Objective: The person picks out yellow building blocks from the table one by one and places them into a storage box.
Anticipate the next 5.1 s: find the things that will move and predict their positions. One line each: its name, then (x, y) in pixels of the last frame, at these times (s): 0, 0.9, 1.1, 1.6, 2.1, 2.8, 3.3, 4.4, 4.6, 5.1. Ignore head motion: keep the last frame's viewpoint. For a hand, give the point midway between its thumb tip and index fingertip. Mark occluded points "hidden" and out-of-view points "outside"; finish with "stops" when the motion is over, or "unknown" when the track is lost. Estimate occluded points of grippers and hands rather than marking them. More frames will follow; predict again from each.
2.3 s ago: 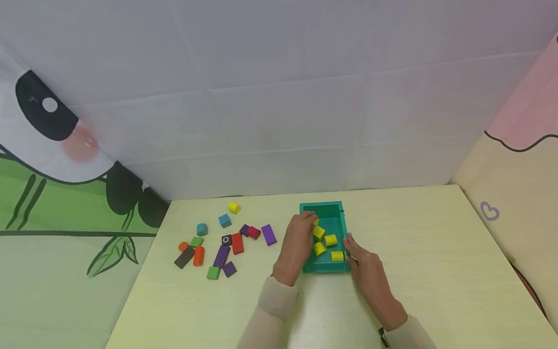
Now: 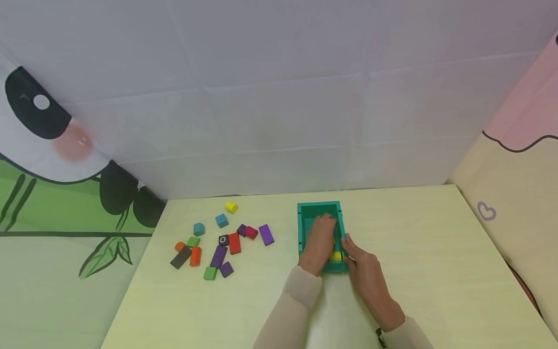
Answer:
left hand: (325, 226) (326, 231) (326, 231) (326, 230) (320, 220) (290, 211) (263, 209) (226, 208) stops

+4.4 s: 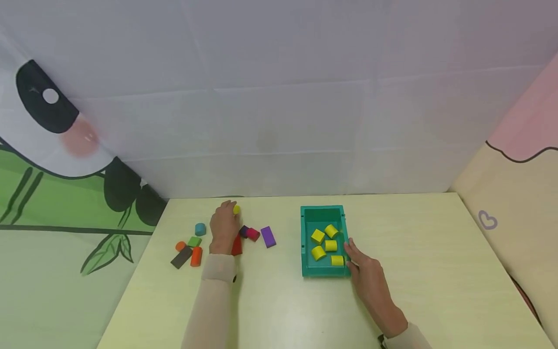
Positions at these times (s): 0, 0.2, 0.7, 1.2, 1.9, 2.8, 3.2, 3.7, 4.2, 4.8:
small yellow block: (236, 209) (236, 209) (236, 209) (238, 208) (239, 210) (247, 209) (253, 209) (266, 207) (277, 210) (293, 209)
left hand: (229, 209) (228, 208) (230, 206) (229, 208) (228, 210) (237, 208) (243, 209) (257, 208) (267, 210) (284, 212)

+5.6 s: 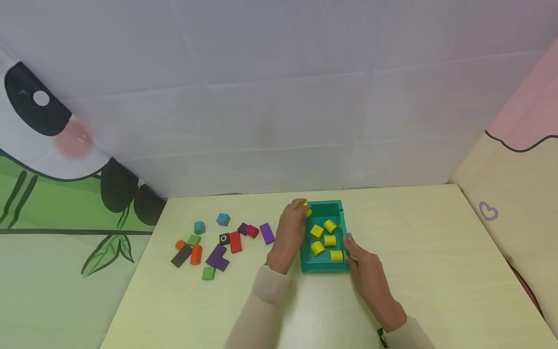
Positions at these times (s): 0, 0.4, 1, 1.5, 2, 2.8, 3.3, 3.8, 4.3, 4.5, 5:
small yellow block: (307, 209) (315, 212) (320, 218) hidden hidden hidden hidden hidden hidden hidden hidden
left hand: (300, 211) (307, 214) (309, 217) (312, 221) (312, 221) (312, 223) (313, 223) (314, 224) stops

